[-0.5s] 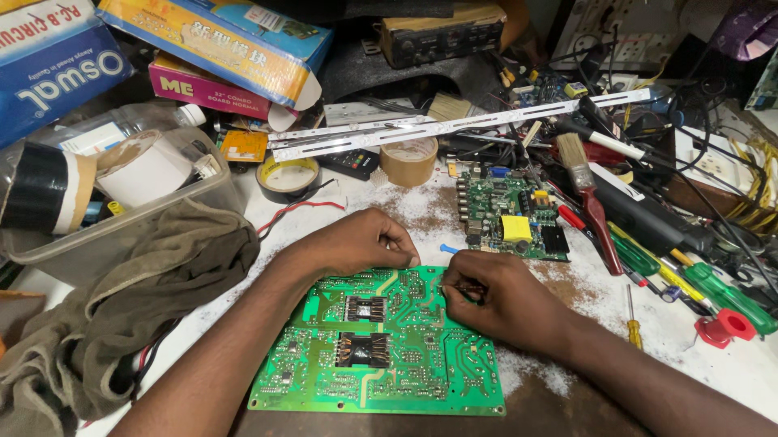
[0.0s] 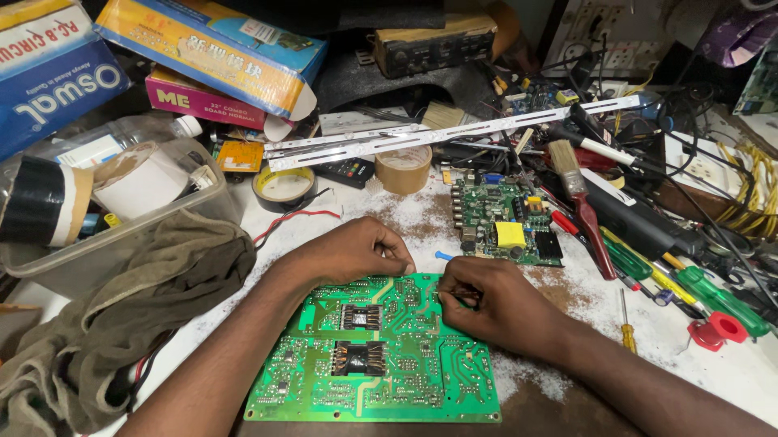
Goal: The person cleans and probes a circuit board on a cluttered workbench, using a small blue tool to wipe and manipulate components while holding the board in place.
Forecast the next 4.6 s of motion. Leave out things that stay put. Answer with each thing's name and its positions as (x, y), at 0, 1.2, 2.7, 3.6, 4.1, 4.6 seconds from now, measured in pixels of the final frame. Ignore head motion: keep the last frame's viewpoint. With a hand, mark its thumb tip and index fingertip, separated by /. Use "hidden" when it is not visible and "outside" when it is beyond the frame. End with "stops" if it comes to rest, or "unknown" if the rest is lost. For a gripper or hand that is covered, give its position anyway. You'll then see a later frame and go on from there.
small blue brush: (446, 257) (446, 257) (446, 257) (473, 235) (424, 387) (446, 380)
thin metal probe tool: (459, 295) hidden (474, 292) (482, 304) stops
left hand: (400, 274)/(405, 273) (396, 270)/(398, 268) (367, 266)/(366, 271) (360, 275)/(374, 273) (362, 276)/(375, 275) (367, 278)/(378, 278)
right hand: (447, 304)/(454, 297) (443, 285)/(446, 279) (472, 279)/(471, 261) (497, 254)/(497, 234) (449, 300)/(438, 292) (466, 379)/(443, 362)

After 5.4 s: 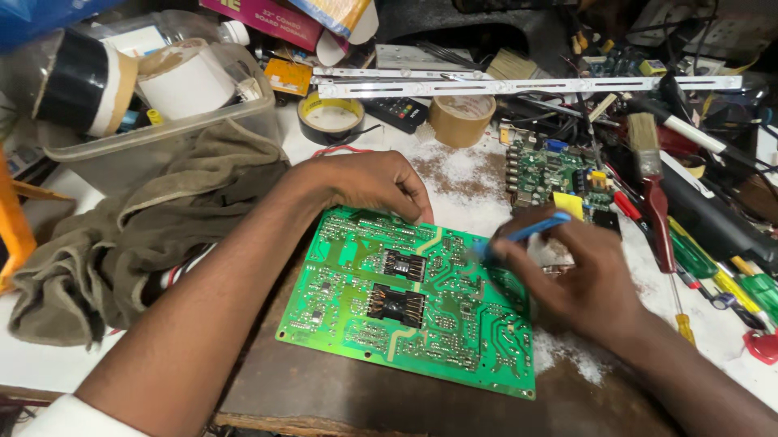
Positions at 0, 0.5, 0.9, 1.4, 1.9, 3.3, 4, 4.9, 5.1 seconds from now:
large green circuit board: (410, 300) (410, 300) (410, 300) (410, 300) (410, 300) (410, 300) (419, 297) (413, 278) (414, 281)
small blue brush: (520, 234) (511, 245) (555, 210) (540, 262) (516, 279) (582, 237) stops
thin metal probe tool: (557, 268) (557, 268) (557, 268) hidden hidden (560, 258) hidden (516, 228) (498, 243)
left hand: (412, 223)/(422, 226) (410, 225)/(422, 227) (411, 223)/(422, 226) (413, 224)/(423, 225) (412, 225)/(422, 225) (415, 224)/(423, 223) (410, 223)/(415, 223) (409, 168)/(386, 175) (402, 180)/(395, 179)
right hand: (504, 253)/(503, 234) (505, 252)/(509, 234) (531, 235)/(543, 221) (533, 275)/(526, 275) (514, 293)/(512, 292) (565, 275)/(563, 267) (554, 368)/(538, 360) (530, 242)/(528, 229) (518, 255)/(497, 238)

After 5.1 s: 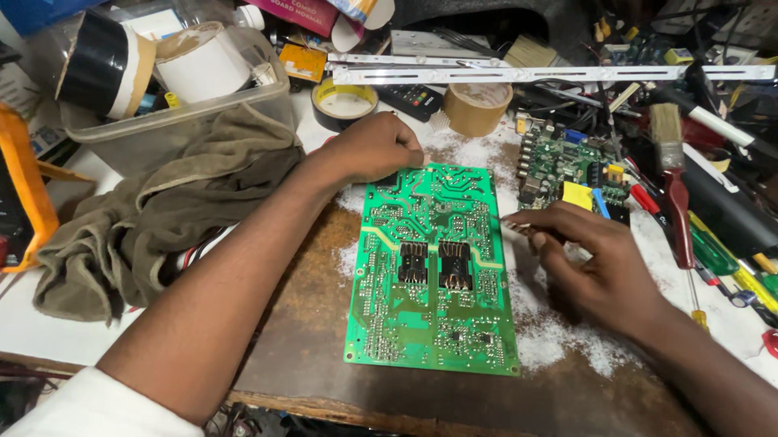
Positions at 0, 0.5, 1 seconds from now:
large green circuit board: (432, 265) (444, 236) (437, 237)
thin metal probe tool: (519, 226) (531, 239) (510, 226)
left hand: (423, 164)/(416, 164) (419, 143)/(406, 147) (420, 143)/(411, 146)
right hand: (539, 240)/(518, 222) (515, 248)/(517, 240) (496, 233)/(495, 226)

